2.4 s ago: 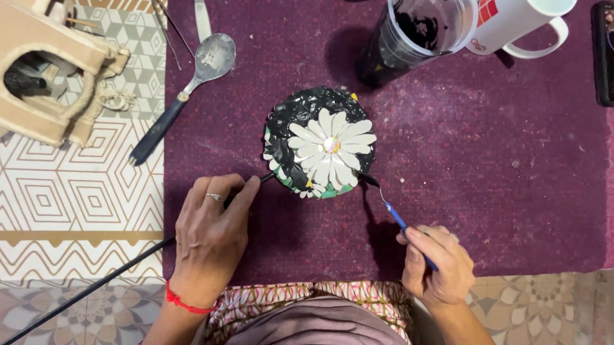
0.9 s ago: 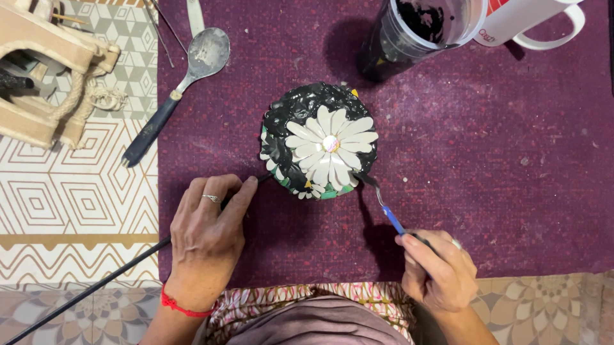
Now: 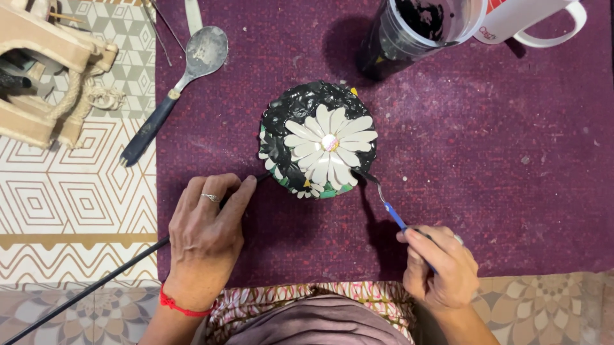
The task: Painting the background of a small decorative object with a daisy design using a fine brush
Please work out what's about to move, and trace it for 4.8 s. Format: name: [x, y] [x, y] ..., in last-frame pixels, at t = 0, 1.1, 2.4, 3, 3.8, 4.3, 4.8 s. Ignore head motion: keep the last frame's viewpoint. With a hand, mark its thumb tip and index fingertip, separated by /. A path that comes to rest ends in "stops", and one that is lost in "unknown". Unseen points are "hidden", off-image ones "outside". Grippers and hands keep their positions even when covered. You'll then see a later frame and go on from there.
blue-handled spoon coated in black paste: [392, 213] [379, 220] [385, 217] [385, 220] [381, 218] [394, 221] [397, 224]
right hand: [413, 246]/[410, 235] [387, 263]/[385, 254] [398, 253]/[401, 242] [405, 255]/[399, 248] [397, 253]/[393, 246] [413, 257]/[411, 243] [419, 254]/[417, 245]

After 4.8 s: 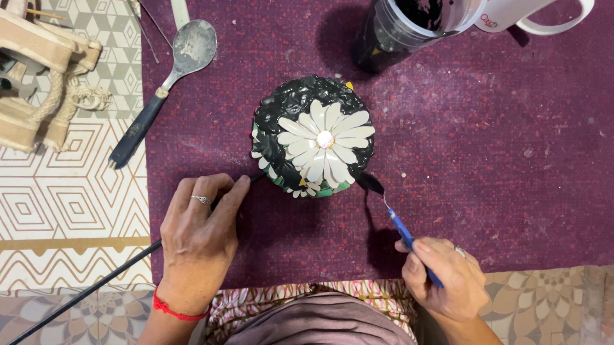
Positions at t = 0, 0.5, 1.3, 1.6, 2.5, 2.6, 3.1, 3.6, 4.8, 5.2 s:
blue-handled spoon coated in black paste: [396, 221] [440, 207] [494, 163] outside outside outside outside [577, 26] [418, 206] [418, 202]
left hand: [219, 197]/[245, 178] [209, 203]/[245, 177] [212, 201]/[243, 181] [219, 186]/[221, 172] [384, 45]/outside [390, 54]/outside [389, 61]/outside [377, 71]/outside [203, 213]/[222, 202] [195, 210]/[223, 201]
right hand: [419, 253]/[417, 243] [479, 237]/[481, 225] [547, 201]/[556, 193] outside outside/[437, 6] outside outside outside [486, 224]/[468, 207] [481, 217]/[467, 202]

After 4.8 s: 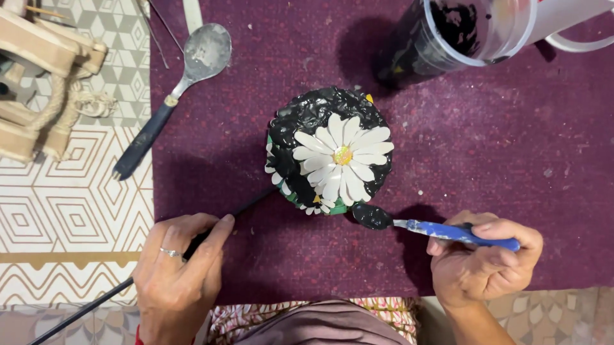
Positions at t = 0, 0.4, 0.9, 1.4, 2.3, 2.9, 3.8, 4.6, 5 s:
blue-handled spoon coated in black paste: [434, 229] [434, 225] [431, 226] [431, 227] [431, 226] [433, 229] [430, 231] [431, 230] [444, 240]
left hand: [210, 230]/[229, 219] [201, 228]/[230, 218] stops
right hand: [509, 257]/[485, 232] [504, 250]/[485, 227] [501, 251]/[485, 232] [506, 255]/[485, 234] [505, 253]/[488, 233] [506, 260]/[490, 239] [502, 264]/[485, 240] [500, 267]/[491, 244] [534, 264]/[514, 253]

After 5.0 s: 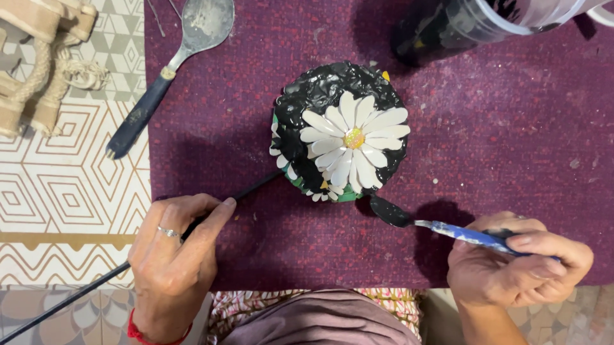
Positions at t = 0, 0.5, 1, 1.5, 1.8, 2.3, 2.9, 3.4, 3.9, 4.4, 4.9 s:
blue-handled spoon coated in black paste: [459, 233] [444, 222] [445, 220] [448, 225] [448, 223] [439, 224] [454, 227] [438, 224] stops
right hand: [560, 262]/[536, 250] [519, 253]/[500, 232] [521, 250]/[502, 230] [533, 261]/[510, 239] [536, 255]/[509, 236] [524, 253]/[497, 233] [549, 263]/[525, 245] [518, 255]/[498, 233] stops

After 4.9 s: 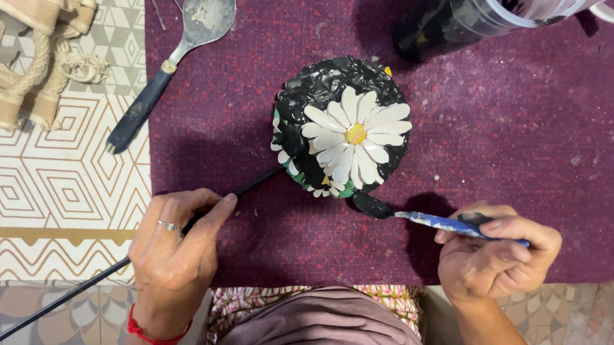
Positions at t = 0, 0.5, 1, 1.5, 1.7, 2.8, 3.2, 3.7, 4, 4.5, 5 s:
blue-handled spoon coated in black paste: [437, 221] [431, 220] [452, 218] [429, 216] [427, 216] [423, 222] [459, 237] [452, 244] [450, 224] [456, 224] [446, 239]
left hand: [203, 205]/[232, 199] [206, 205]/[233, 198] [204, 204]/[231, 198] [203, 203]/[232, 199] [203, 204]/[232, 199] [204, 204]/[231, 198] [202, 208]/[232, 198] [196, 214]/[232, 192] [197, 214]/[215, 189] [130, 256]/[139, 240] [208, 271]/[201, 278]
right hand: [521, 250]/[500, 229] [510, 248]/[492, 228] [547, 245]/[521, 229] [506, 242]/[494, 225] [501, 243]/[487, 227] [495, 261]/[486, 238] [543, 266]/[529, 250] [499, 271]/[494, 263] [483, 256]/[483, 245] [478, 257]/[476, 240] [457, 259]/[465, 252]

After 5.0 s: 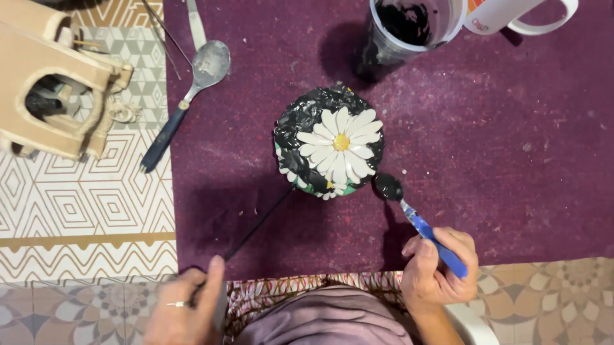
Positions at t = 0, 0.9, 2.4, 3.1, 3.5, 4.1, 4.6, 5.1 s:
blue-handled spoon coated in black paste: [419, 224] [401, 227] [387, 241] [386, 238] [387, 236] stops
left hand: [222, 272]/[217, 281] [267, 216]/[284, 196] [271, 209]/[282, 195] [269, 210]/[283, 195] [266, 210]/[283, 195] [264, 215]/[283, 196] stops
right hand: [430, 239]/[437, 234] [396, 250]/[406, 244] [385, 264]/[395, 258] [390, 261]/[393, 257] [392, 254]/[392, 251] stops

